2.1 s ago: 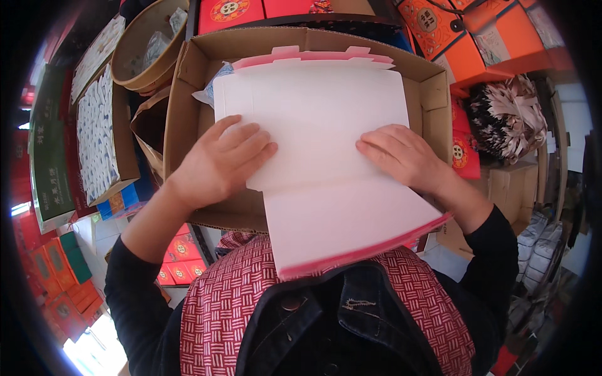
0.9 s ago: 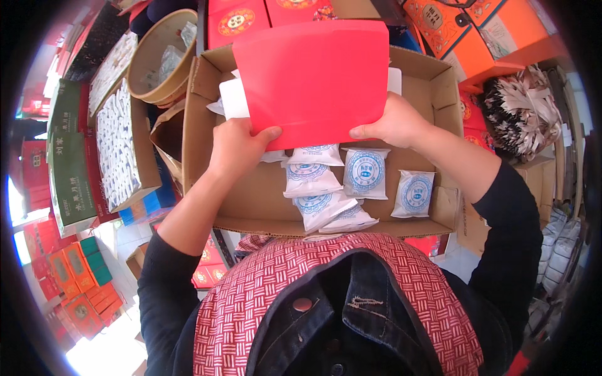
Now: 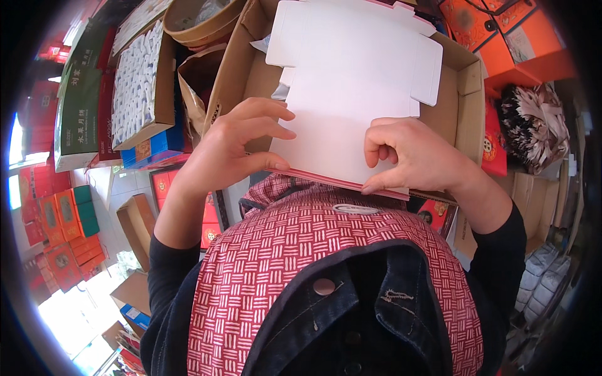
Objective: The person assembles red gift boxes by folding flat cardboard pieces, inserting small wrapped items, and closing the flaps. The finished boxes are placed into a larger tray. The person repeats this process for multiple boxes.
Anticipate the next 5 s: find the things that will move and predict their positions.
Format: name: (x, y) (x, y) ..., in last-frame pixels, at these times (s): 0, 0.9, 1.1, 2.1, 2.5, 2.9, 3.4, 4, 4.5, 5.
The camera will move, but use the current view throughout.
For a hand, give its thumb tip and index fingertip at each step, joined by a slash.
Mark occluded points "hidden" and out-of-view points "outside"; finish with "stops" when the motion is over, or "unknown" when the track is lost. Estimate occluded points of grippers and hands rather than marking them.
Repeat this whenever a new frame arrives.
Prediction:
red and white cardboard gift box blank: (350, 99) (348, 76) (349, 74) (361, 126) (357, 116) (336, 118) (333, 117) (334, 113) (329, 113) (319, 113)
left hand: (288, 176)/(291, 139) (301, 155)/(305, 108) (302, 162)/(307, 88) (322, 114)/(328, 111) (309, 98)/(316, 89) (301, 107)/(309, 97) (297, 110)/(306, 97) (291, 114)/(303, 100) (291, 98)/(301, 93) (274, 77)/(290, 85)
right hand: (368, 188)/(382, 163) (362, 153)/(365, 150) (361, 150)/(364, 147) (368, 62)/(365, 65) (344, 74)/(323, 48) (337, 99)/(305, 63) (328, 90)/(305, 56) (327, 73)/(306, 53) (324, 74)/(297, 59) (320, 79)/(292, 64)

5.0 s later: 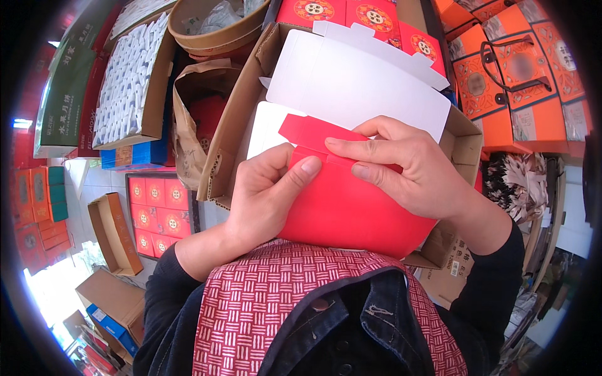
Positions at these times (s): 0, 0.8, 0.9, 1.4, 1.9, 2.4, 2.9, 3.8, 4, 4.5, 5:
red and white cardboard gift box blank: (346, 197) (342, 179) (351, 164) (356, 82) (353, 83) (351, 79) (345, 80) (342, 82) (338, 85) (369, 83) (378, 140)
left hand: (313, 158)/(323, 164) (304, 128)/(311, 135) (312, 101)/(313, 109) (381, 211)/(381, 208) (359, 149)/(364, 140) (347, 145)/(352, 126) (348, 146)/(351, 123) (353, 152)/(356, 128) (356, 153)/(357, 129) (372, 199)/(379, 198) (364, 116)/(329, 40)
right hand: (357, 170)/(334, 146) (394, 207)/(369, 115) (423, 206)/(405, 104) (394, 137)/(413, 94) (387, 136)/(395, 102) (380, 132)/(399, 97) (383, 124)/(393, 94) (377, 143)/(397, 103) (375, 147)/(396, 107) (388, 120)/(416, 81) (416, 155)/(441, 98)

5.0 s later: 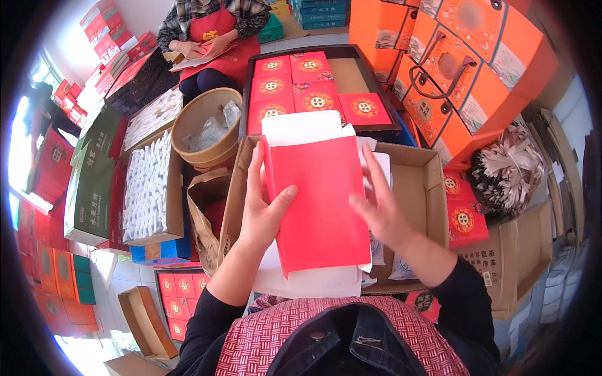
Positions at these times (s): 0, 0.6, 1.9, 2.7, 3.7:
red and white cardboard gift box blank: (318, 199) (331, 208) (335, 208) (336, 210) (329, 209)
left hand: (297, 186)/(265, 144) (291, 154)/(304, 150) (306, 159)/(300, 141) (302, 160)/(305, 146) (301, 160)/(298, 151)
right hand: (348, 199)/(358, 147) (362, 156)/(351, 150) (324, 143)/(314, 146) (328, 143)/(322, 141) (363, 134)/(349, 143)

